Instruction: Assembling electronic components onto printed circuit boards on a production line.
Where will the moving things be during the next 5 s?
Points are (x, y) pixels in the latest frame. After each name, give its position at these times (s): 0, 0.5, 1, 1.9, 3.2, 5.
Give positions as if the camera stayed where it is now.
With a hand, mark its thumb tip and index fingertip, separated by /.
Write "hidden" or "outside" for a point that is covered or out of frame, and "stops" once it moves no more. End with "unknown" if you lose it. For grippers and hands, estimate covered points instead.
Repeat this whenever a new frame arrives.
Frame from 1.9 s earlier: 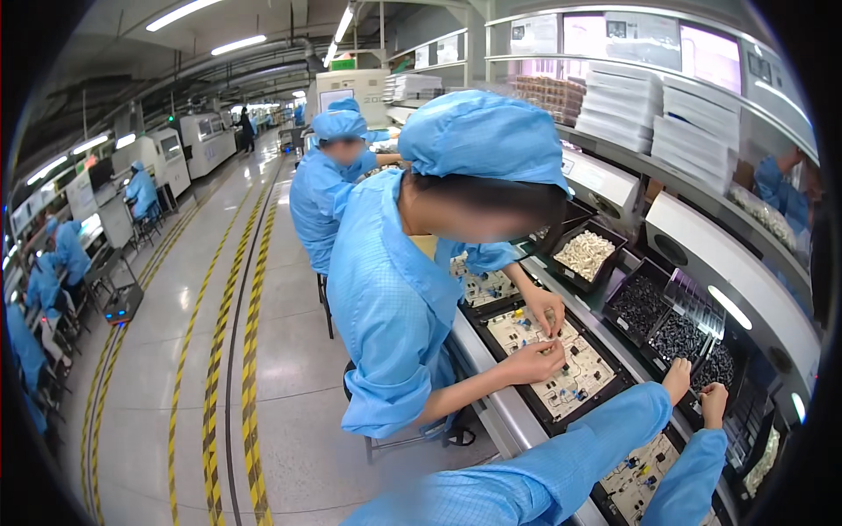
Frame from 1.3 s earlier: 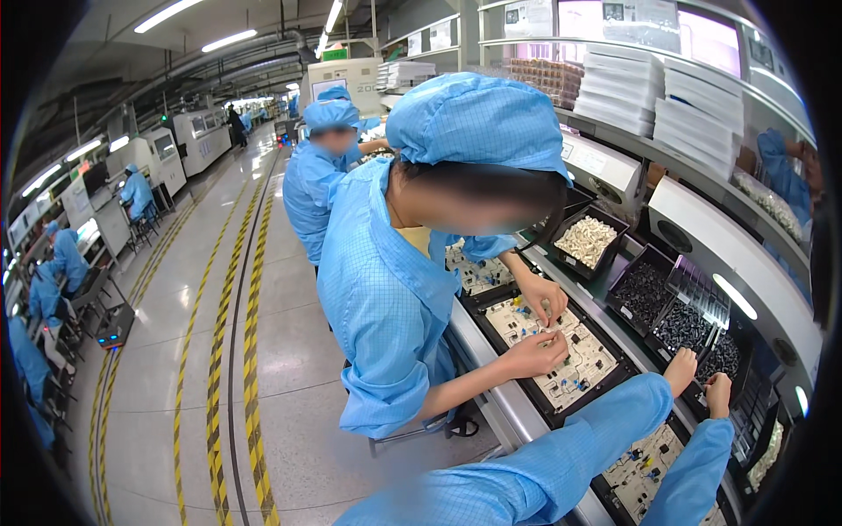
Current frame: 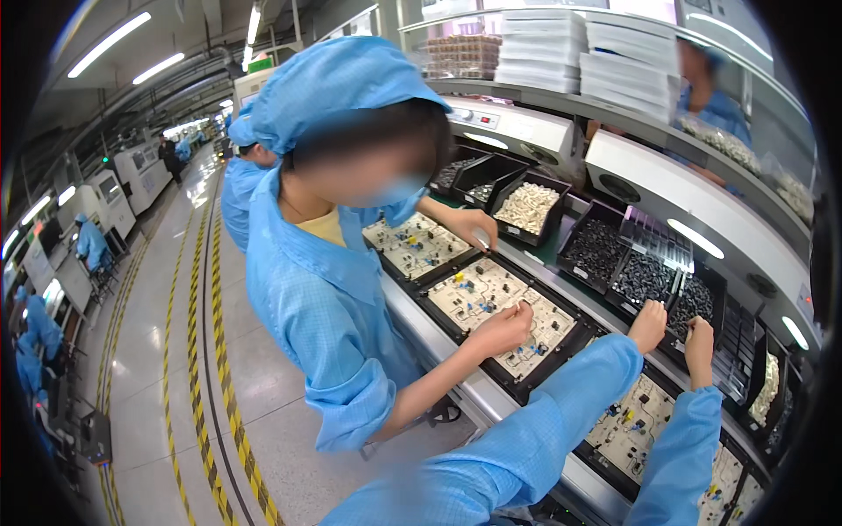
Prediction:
small black cylindrical capacitor: hidden hidden hidden hidden (647, 277) (681, 253)
left hand: (660, 323)/(656, 317) (652, 315)/(649, 313) (643, 303)/(641, 298) (656, 292)/(646, 292) (648, 279)/(646, 274) (677, 255)/(679, 245)
right hand: (693, 329)/(692, 326) (696, 398)/(700, 395) (719, 412)/(721, 411) (714, 438)/(715, 434) (705, 450)/(707, 447) (690, 326)/(689, 323)

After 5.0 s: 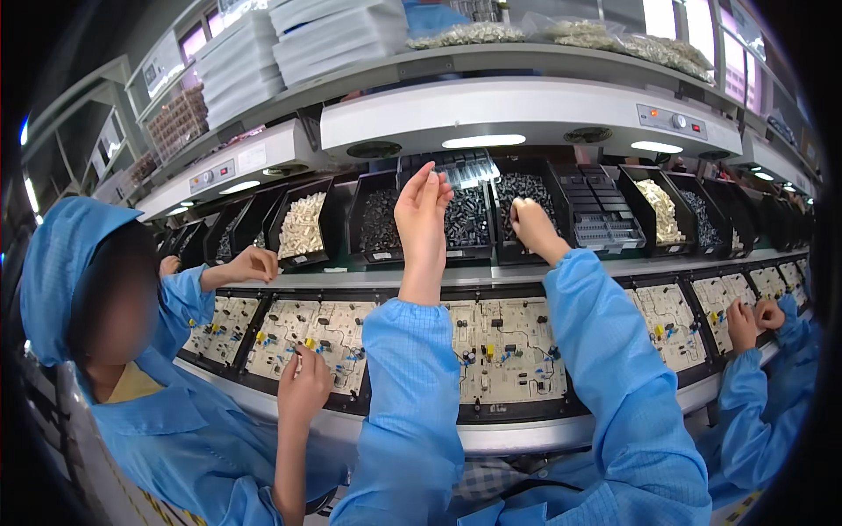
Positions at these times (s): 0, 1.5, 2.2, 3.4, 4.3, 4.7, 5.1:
small black cylindrical capacitor: (437, 170) (629, 363) (624, 362) hidden hidden hidden hidden
left hand: (431, 174)/(432, 163) (630, 379)/(629, 370) (627, 375)/(625, 365) (628, 373)/(623, 365) (632, 368)/(630, 367) (633, 375)/(632, 376) (632, 369)/(633, 365)
right hand: (518, 218)/(516, 216) (641, 259)/(643, 252) (639, 257)/(641, 253) (667, 248)/(667, 244) (671, 287)/(670, 283) (669, 294)/(666, 289) (669, 297)/(665, 292)

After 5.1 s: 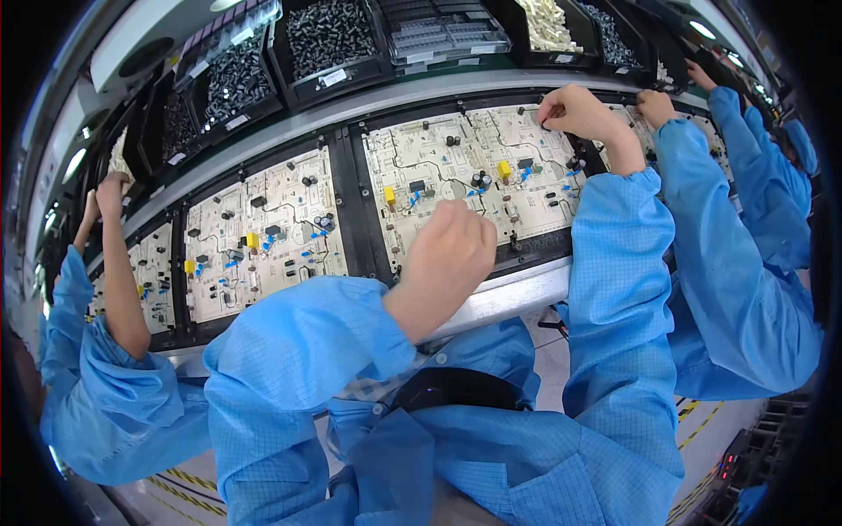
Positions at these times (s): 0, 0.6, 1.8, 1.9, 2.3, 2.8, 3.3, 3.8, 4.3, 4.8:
left hand: (466, 238)/(465, 231) (240, 116)/(231, 104) (288, 28)/(299, 14) (230, 31)/(243, 17) (120, 96)/(127, 70) (89, 148)/(89, 132) (96, 208)/(103, 212) (80, 202)/(85, 194) (105, 227)/(106, 230) (82, 243)/(81, 218)
right hand: (548, 125)/(542, 119) (552, 114)/(547, 110) (551, 117)/(547, 110) (548, 120)/(542, 113) (549, 126)/(541, 120) (548, 127)/(542, 120) (556, 109)/(551, 100) (555, 99)/(549, 84) (531, 83)/(521, 68) (333, 65)/(322, 63)

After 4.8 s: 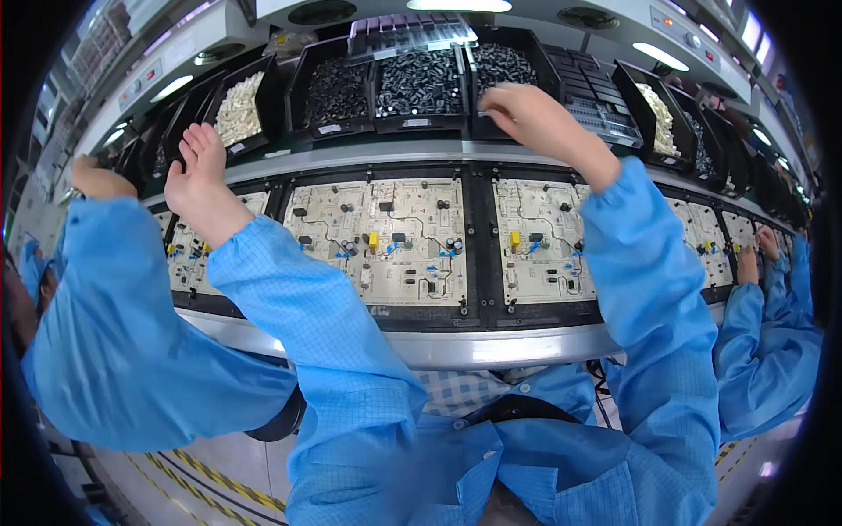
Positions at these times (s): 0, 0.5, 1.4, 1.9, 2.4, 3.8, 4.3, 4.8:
left hand: (176, 162)/(182, 138) (179, 152)/(183, 129) (137, 185)/(130, 180) (186, 187)/(170, 187) (131, 271)/(122, 263) (450, 104)/(437, 92) (459, 90)/(451, 81) (553, 87)/(549, 78)
right hand: (501, 113)/(490, 106) (451, 107)/(446, 99) (443, 87)/(428, 79) (227, 132)/(221, 127) (136, 252)/(138, 250) unknown

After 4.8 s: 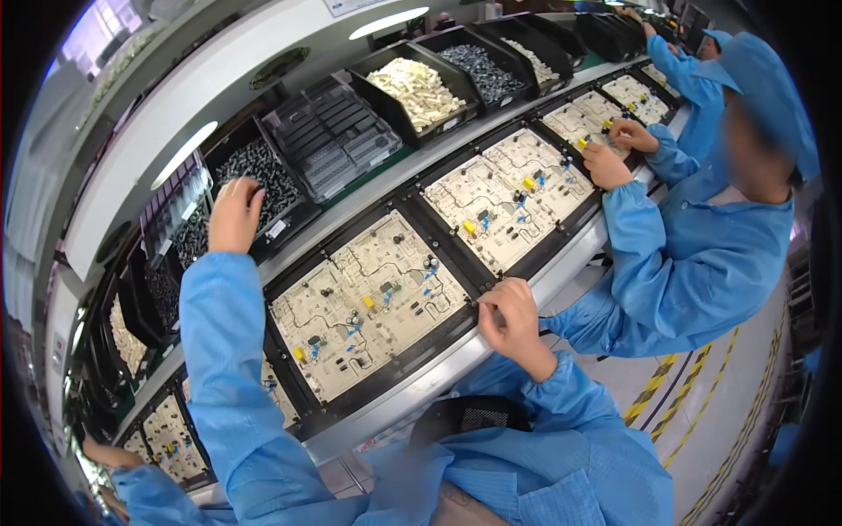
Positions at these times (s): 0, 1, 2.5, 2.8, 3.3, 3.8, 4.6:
left hand: (259, 190)/(251, 186) (246, 184)/(237, 181) (283, 181)/(277, 176) (276, 173)/(272, 163) (284, 172)/(275, 158) (286, 172)/(279, 167) (298, 187)/(294, 175)
right hand: (486, 304)/(485, 302) (516, 291)/(513, 288) (493, 290)/(494, 286) (500, 289)/(500, 287) (506, 285)/(506, 283) (505, 280)/(506, 279) (474, 243)/(471, 232)

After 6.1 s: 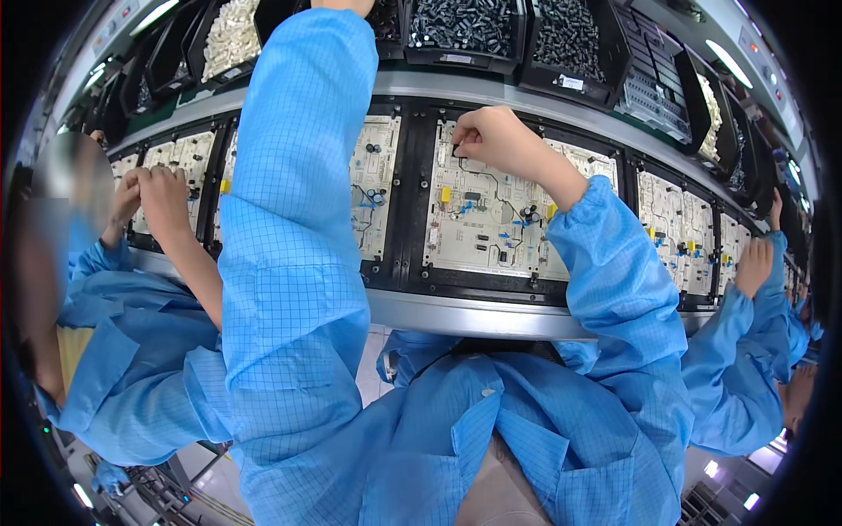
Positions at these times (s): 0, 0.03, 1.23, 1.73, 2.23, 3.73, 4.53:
small black rectangular component: hidden hidden hidden (391, 181) (386, 208) (414, 210) (417, 194)
left hand: outside outside outside (384, 191)/(378, 170) (389, 214)/(382, 192) (412, 219)/(413, 200) (413, 200)/(417, 184)
right hand: (461, 149)/(458, 139) (462, 150)/(459, 140) (462, 146)/(457, 137) (464, 139)/(461, 135) (461, 151)/(453, 140) (456, 154)/(446, 134) (565, 55)/(561, 43)

